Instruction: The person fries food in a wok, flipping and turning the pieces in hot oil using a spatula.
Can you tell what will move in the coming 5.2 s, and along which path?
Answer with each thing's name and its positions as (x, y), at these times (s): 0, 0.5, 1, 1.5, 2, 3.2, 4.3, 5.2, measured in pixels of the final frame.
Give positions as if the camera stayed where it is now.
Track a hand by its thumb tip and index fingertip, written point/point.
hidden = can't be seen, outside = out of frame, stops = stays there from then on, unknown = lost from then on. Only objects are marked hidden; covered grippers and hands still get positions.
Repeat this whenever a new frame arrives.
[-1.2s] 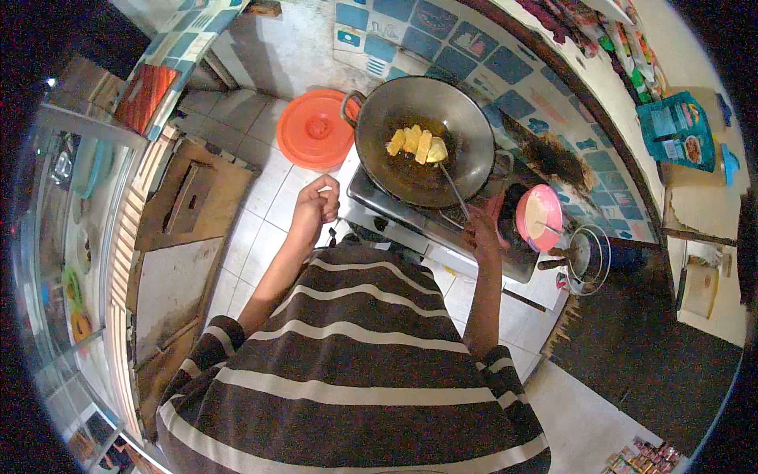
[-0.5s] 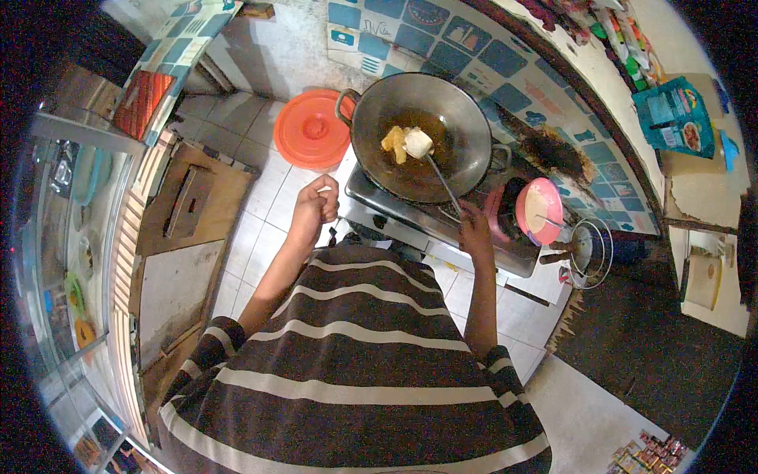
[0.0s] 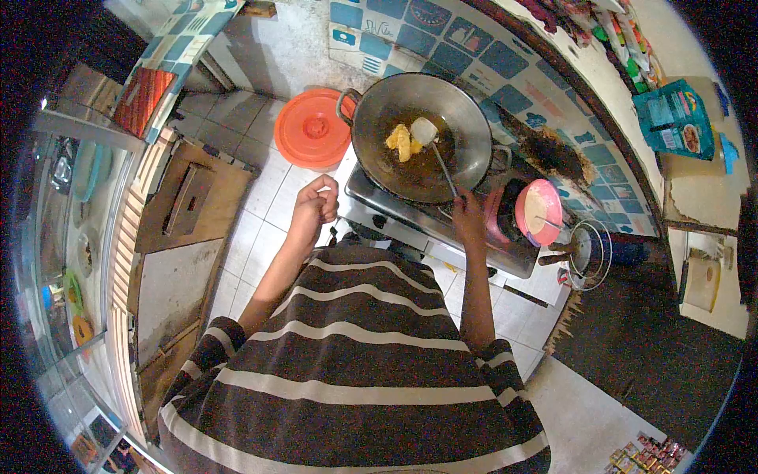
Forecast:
long metal spatula: (441, 161) (438, 175) (447, 183) (450, 189) (471, 180) (435, 171) (426, 169) (429, 174)
golden battered fritter: (394, 136) (389, 154) (400, 155) (397, 145) (397, 145) (392, 144) (386, 144) (394, 142)
golden battered fritter: (404, 146) (401, 160) (412, 163) (408, 162) (428, 148) stops
lumpy golden battered fritter: (415, 145) (406, 128) (414, 122) stops
right hand: (457, 199)/(459, 187) (465, 212)/(464, 200) (470, 216)/(468, 208) (482, 225)/(477, 214) (479, 219)/(487, 203) (463, 212)/(461, 202) (452, 212)/(451, 201) (445, 205)/(446, 195)

